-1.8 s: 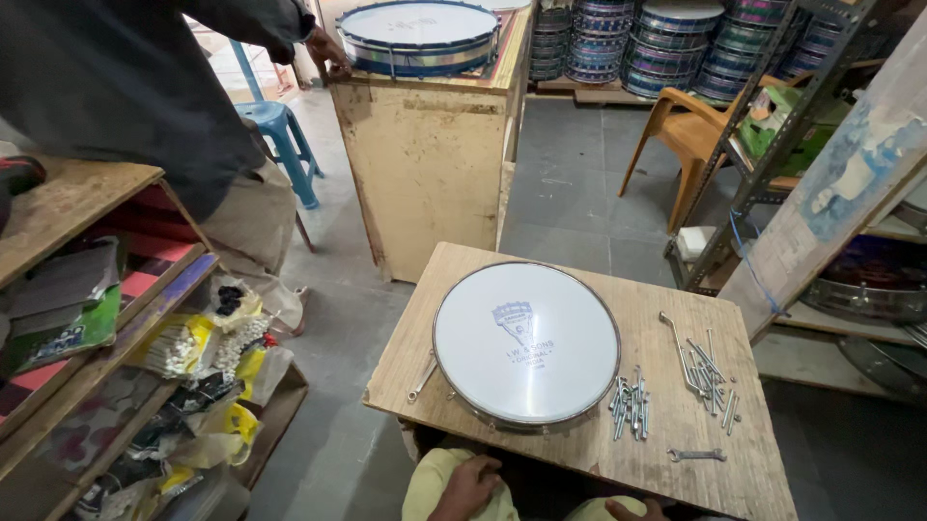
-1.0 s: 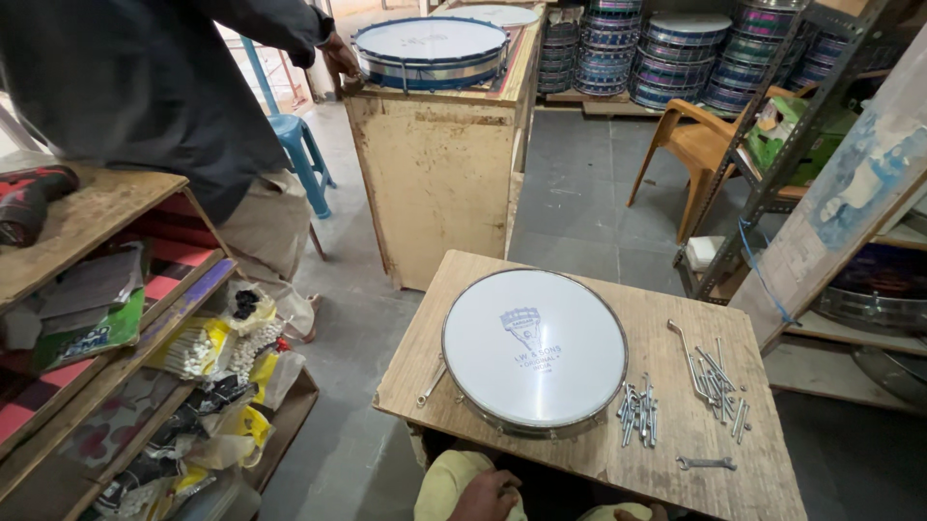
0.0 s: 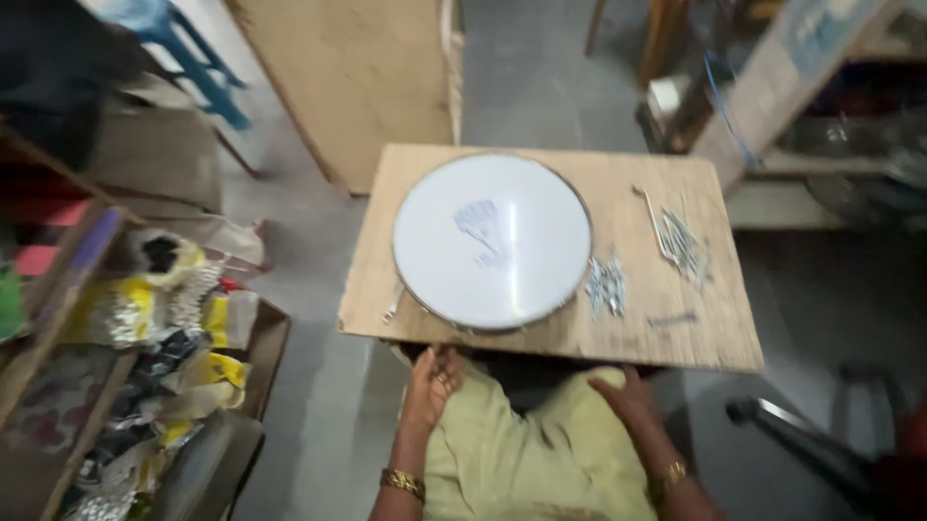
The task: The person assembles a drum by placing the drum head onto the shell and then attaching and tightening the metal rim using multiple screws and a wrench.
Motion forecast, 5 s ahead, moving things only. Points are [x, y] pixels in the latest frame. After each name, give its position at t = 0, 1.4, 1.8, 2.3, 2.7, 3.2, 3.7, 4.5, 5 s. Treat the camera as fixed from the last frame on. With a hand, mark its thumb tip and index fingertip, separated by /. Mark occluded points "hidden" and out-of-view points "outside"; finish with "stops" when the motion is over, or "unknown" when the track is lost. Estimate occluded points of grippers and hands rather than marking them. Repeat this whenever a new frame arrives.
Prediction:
silver tension bolt: hidden hidden hidden hidden [623, 280] [558, 357] [538, 355] [528, 352] [525, 348]
left hand: [429, 352]/[441, 345] [424, 344]/[435, 339] [422, 347]/[435, 343] [432, 344]/[442, 338] [427, 350]/[435, 348] [464, 352]/[467, 351] [517, 356]/[521, 348] [521, 361]/[523, 348] [525, 357]/[519, 354]
right hand: [589, 381]/[621, 361] [639, 283]/[639, 283] [621, 270]/[627, 269] [628, 274]/[626, 275] [629, 285]/[631, 285] [564, 365]/[560, 367] [557, 375]/[552, 378] [533, 367]/[532, 357] [531, 364]/[532, 353]

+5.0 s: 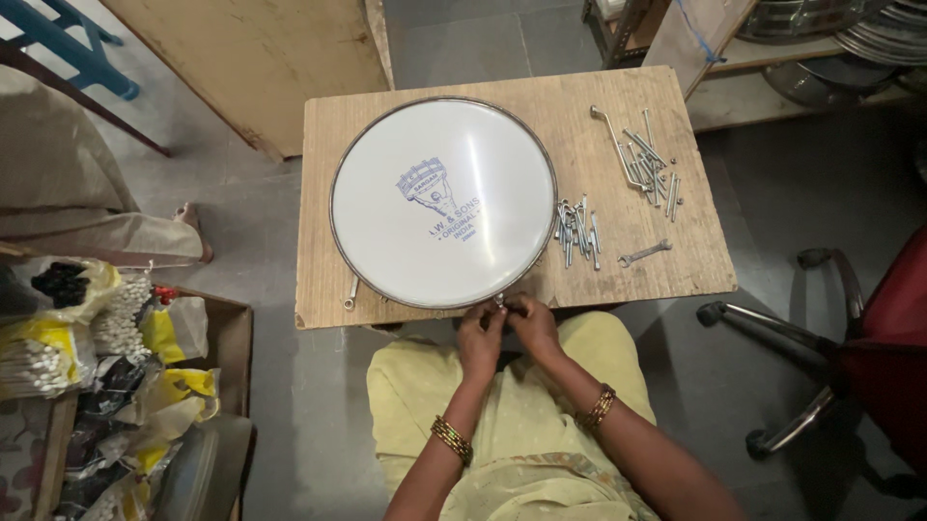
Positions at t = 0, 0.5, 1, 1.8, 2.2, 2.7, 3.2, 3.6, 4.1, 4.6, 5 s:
silver tension bolt: [500, 301] [500, 299] [502, 298] [503, 296] [502, 297] [482, 286] [501, 280] [498, 285] [494, 285] [494, 297] [493, 297]
left hand: [502, 310]/[495, 307] [496, 309]/[487, 297] [504, 309]/[496, 301] [505, 311]/[506, 300] [507, 314]/[511, 303] [481, 303]/[471, 303] [491, 282]/[488, 273] [497, 283]/[499, 270] [502, 288]/[494, 280] [498, 294]/[491, 285] [496, 296]/[489, 287]
right hand: [509, 312]/[508, 301] [498, 297]/[505, 292] [508, 298]/[510, 292] [509, 304]/[508, 299] [512, 295]/[511, 294] [523, 286]/[522, 288] [517, 290]/[513, 290] [509, 288]/[499, 291] [507, 295]/[497, 294] [502, 300]/[490, 298] [504, 294]/[488, 299]

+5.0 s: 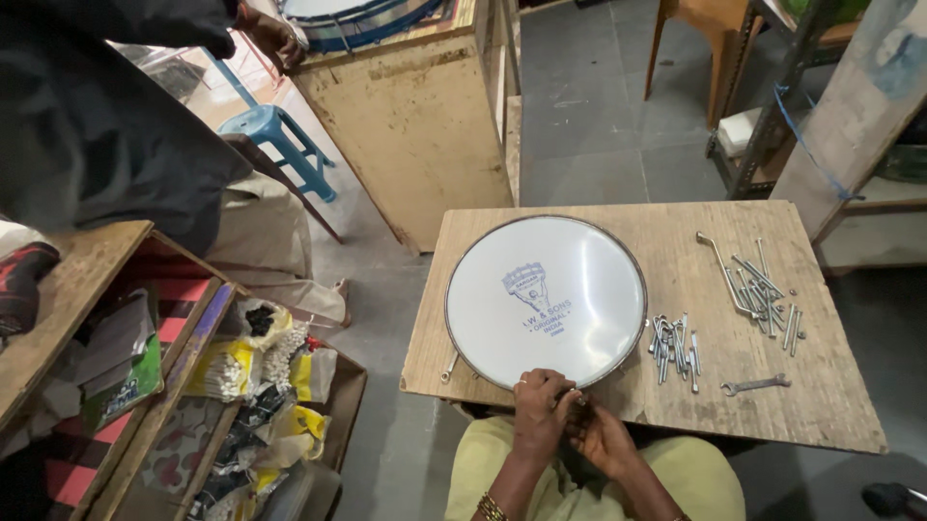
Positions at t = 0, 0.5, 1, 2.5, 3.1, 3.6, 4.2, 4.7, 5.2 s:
right hand: [591, 397]/[574, 398] [588, 396]/[572, 398] [588, 401]/[572, 397] [577, 384]/[560, 384] [577, 386]/[559, 385] [582, 394]/[563, 388] [575, 383]/[559, 383] stops

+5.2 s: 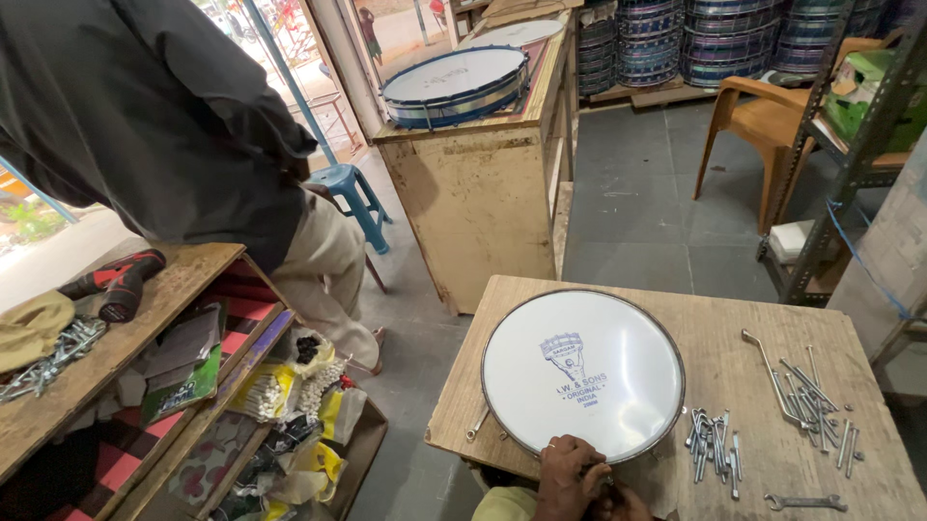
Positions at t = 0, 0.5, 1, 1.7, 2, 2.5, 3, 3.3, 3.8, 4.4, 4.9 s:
left hand: [608, 469]/[599, 459] [608, 466]/[600, 456] [607, 468]/[599, 456] [607, 469]/[599, 459] [609, 470]/[600, 460] [602, 470]/[593, 460] [619, 479]/[609, 476] [621, 481]/[610, 477] [615, 481]/[607, 477] [615, 475]/[608, 470] [617, 477]/[612, 465]
right hand: [610, 469]/[595, 461] [610, 461]/[594, 465] [610, 465]/[592, 461] [610, 469]/[595, 463] [608, 465]/[594, 464] [598, 458]/[583, 460] [600, 462]/[583, 463] [605, 461]/[588, 461] [615, 468]/[596, 468] [626, 474]/[604, 471] [633, 499]/[619, 496]

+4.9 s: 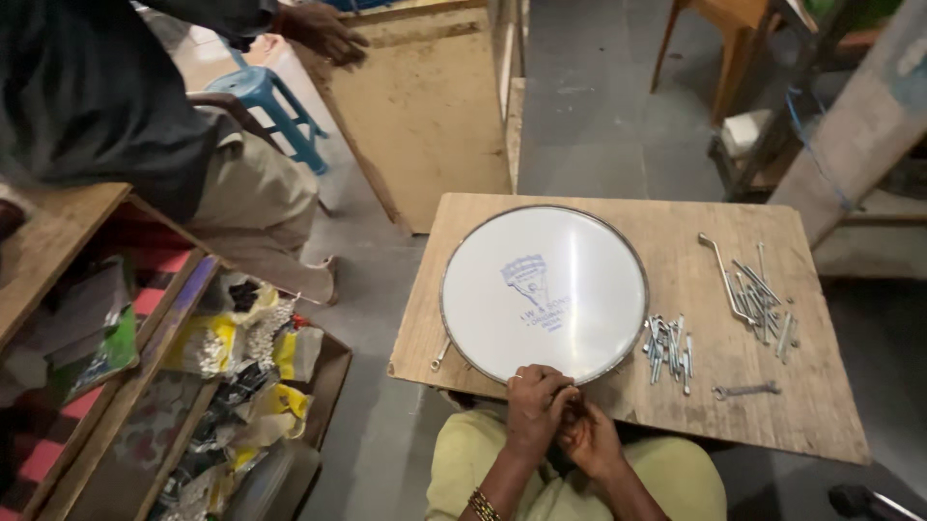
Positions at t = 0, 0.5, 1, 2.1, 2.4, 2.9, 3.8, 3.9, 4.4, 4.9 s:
silver tension bolt: [575, 394] [571, 395] [568, 397] [562, 393] [564, 395] [559, 395] [494, 339] [484, 330] [446, 298] [450, 276]
left hand: [574, 391]/[568, 381] [574, 388]/[568, 376] [572, 388]/[568, 377] [572, 386]/[567, 375] [573, 388]/[567, 377] [569, 389]/[565, 378] [505, 379]/[505, 370] [478, 366]/[480, 358] [552, 331]/[551, 318] [636, 347]/[621, 300]
right hand: [586, 399]/[573, 400] [581, 400]/[572, 400] [575, 399]/[570, 401] [570, 392]/[562, 401] [570, 395]/[563, 400] [569, 396]/[561, 400] [618, 399]/[612, 400] [620, 399]/[612, 401] [621, 397]/[615, 398] [613, 401]/[605, 401]

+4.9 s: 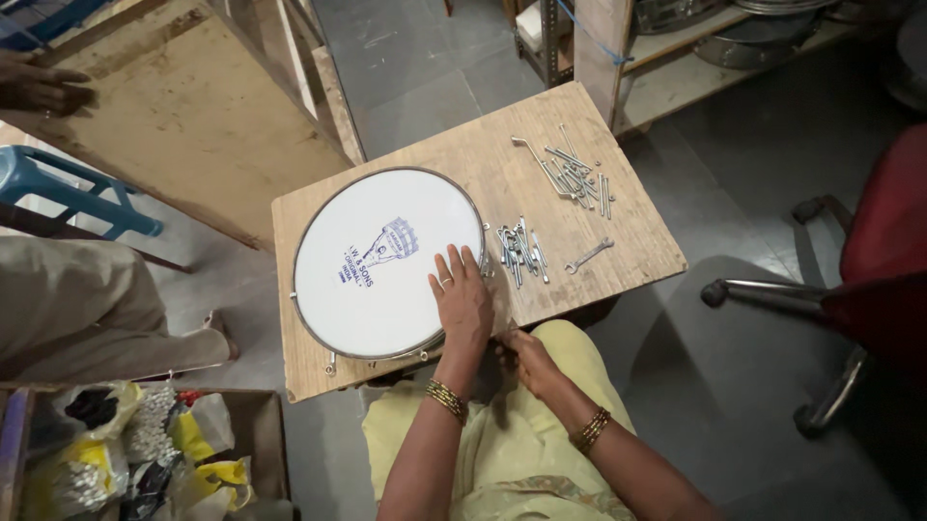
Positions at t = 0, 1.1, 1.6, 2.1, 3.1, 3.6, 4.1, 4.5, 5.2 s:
silver tension bolt: [293, 295] [289, 229] [290, 224] [290, 224] [290, 224] [290, 239] [306, 209] stops
silver tension bolt: [540, 259] [540, 259] [540, 259] [540, 259] [535, 247] [501, 327] [500, 333] [489, 328] [474, 327]
left hand: [492, 286]/[462, 249] [446, 326]/[441, 290] [444, 320]/[443, 288] [447, 321]/[442, 287] [444, 324]/[441, 287] [447, 337]/[445, 303] [428, 354]/[428, 323] [426, 354]/[438, 326] [422, 354]/[435, 327]
right hand: [504, 337]/[498, 339] [521, 306]/[516, 306] [569, 270]/[568, 273] [547, 242]/[547, 242] [536, 256]/[543, 251] [496, 331]/[502, 329] [494, 336]/[502, 336] [487, 331]/[489, 324] [472, 334]/[472, 327]

